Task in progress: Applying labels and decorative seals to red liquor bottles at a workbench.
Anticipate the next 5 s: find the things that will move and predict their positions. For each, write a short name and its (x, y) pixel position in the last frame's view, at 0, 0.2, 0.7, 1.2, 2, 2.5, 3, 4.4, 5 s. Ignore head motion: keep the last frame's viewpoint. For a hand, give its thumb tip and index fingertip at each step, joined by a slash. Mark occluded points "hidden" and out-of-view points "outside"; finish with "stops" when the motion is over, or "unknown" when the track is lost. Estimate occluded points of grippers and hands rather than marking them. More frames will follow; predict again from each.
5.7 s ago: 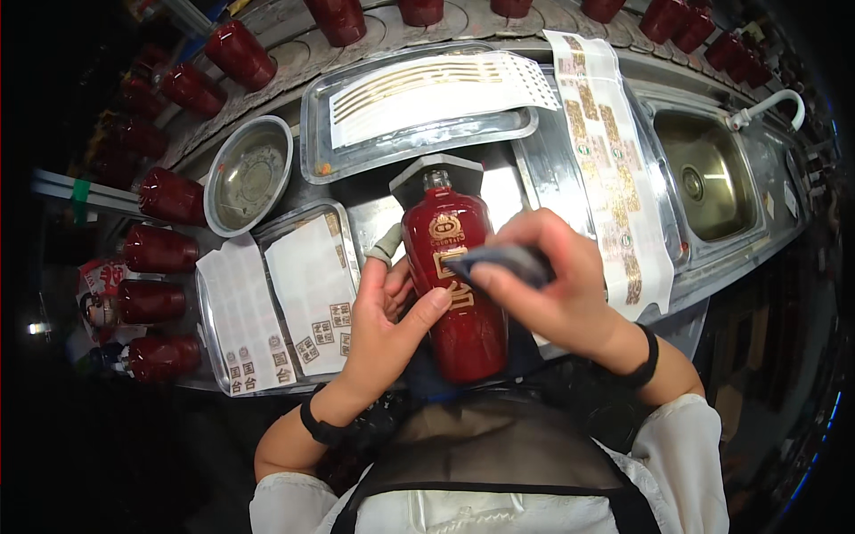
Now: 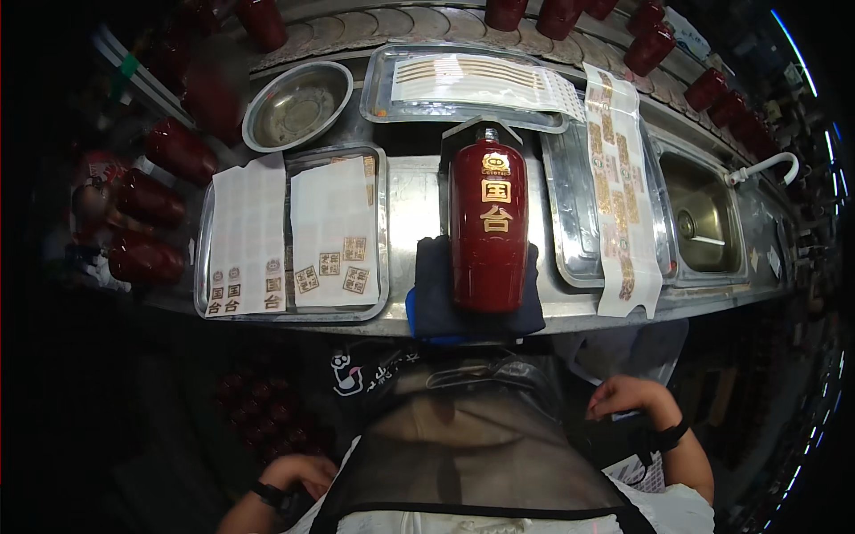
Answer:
dark blue squeegee: hidden (609, 356) (572, 227) (553, 224) (470, 230) (550, 244) (551, 217) hidden hidden
left hand: (338, 487)/(341, 488) (327, 423)/(331, 424) (464, 306)/(480, 246) (474, 213)/(481, 181) (429, 243)/(418, 186) (475, 227)/(483, 189) (473, 285)/(477, 246) (388, 232)/(387, 203) (385, 239)/(391, 211)
right hand: (593, 417)/(589, 415) (598, 323)/(594, 336) (566, 226)/(581, 185) (541, 224)/(551, 199) (488, 269)/(477, 253) (533, 258)/(543, 230) (538, 220)/(548, 197) (619, 144)/(638, 141) (641, 134)/(643, 137)

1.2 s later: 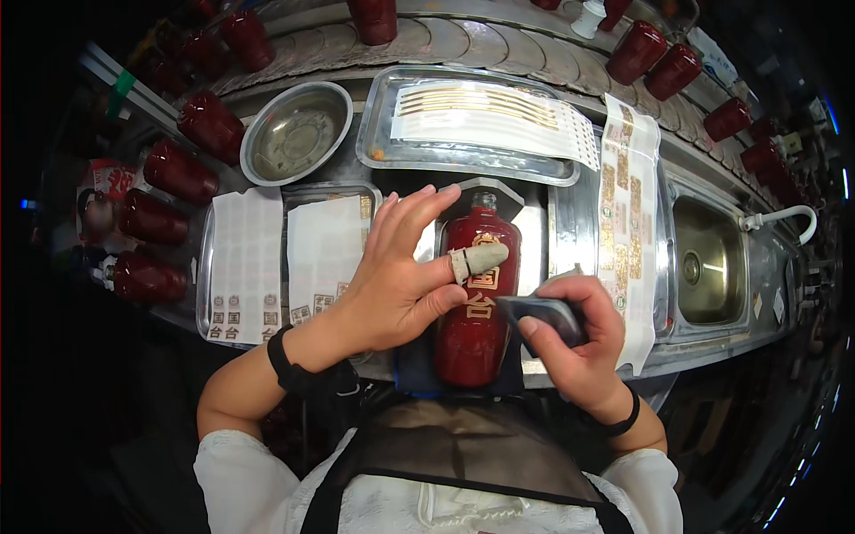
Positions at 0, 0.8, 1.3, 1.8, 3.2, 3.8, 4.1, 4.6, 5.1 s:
dark blue squeegee: (545, 318) (459, 318) (541, 332) (546, 307) hidden hidden hidden hidden hidden
gold patterned band decal with green seal: hidden hidden hidden hidden hidden (642, 212) (664, 205) (576, 319) (476, 332)
left hand: (466, 299)/(482, 253) (419, 321)/(415, 256) (467, 307)/(483, 263) (459, 361)/(471, 316) (383, 298)/(388, 259) (381, 299)/(392, 266) (378, 296)/(390, 258) (495, 342)/(504, 232) (406, 332)/(408, 278)
right hand: (533, 315)/(548, 290) (471, 356)/(461, 345) (522, 342)/(536, 319) (532, 308)/(547, 284) (645, 187)/(666, 184) (670, 180)/(672, 183) (697, 187)/(700, 188) (719, 310)/(715, 287) (563, 347)/(568, 345)

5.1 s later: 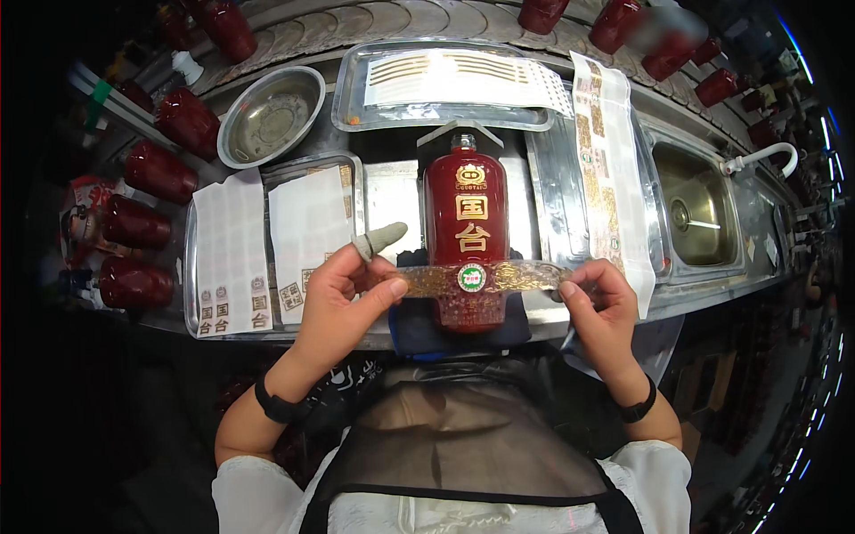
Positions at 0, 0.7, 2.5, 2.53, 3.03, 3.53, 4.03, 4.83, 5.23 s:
left hand: (400, 288)/(396, 232) (410, 270)/(408, 228) (444, 272)/(422, 204) (444, 273)/(422, 204) (447, 272)/(430, 211) (447, 272)/(430, 212) (447, 275)/(423, 207) (458, 281)/(431, 207) (461, 280)/(433, 209)
right hand: (564, 287)/(567, 284) (541, 278)/(540, 274) (499, 271)/(512, 229) (500, 271)/(512, 229) (500, 270)/(511, 231) stops

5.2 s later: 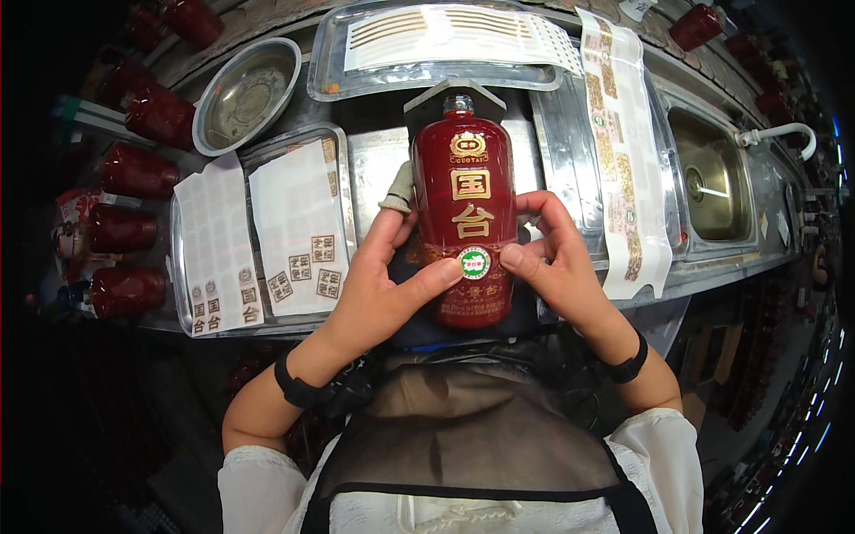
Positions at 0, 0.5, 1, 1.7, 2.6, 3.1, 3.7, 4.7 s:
dark blue squeegee: hidden hidden hidden hidden (568, 245) (523, 352) (473, 307) (562, 256)
left hand: (460, 269)/(426, 183) (449, 307)/(415, 201) (448, 293)/(415, 192) (447, 296)/(416, 204) (455, 300)/(424, 207) (438, 290)/(411, 196) (420, 295)/(405, 211) (468, 320)/(428, 194)
right hand: (499, 253)/(510, 206) (500, 292)/(518, 217) (510, 279)/(525, 211) (510, 277)/(521, 213) (531, 256)/(547, 225) (513, 362)/(495, 354) (465, 356)/(462, 356) (556, 245)/(567, 230)

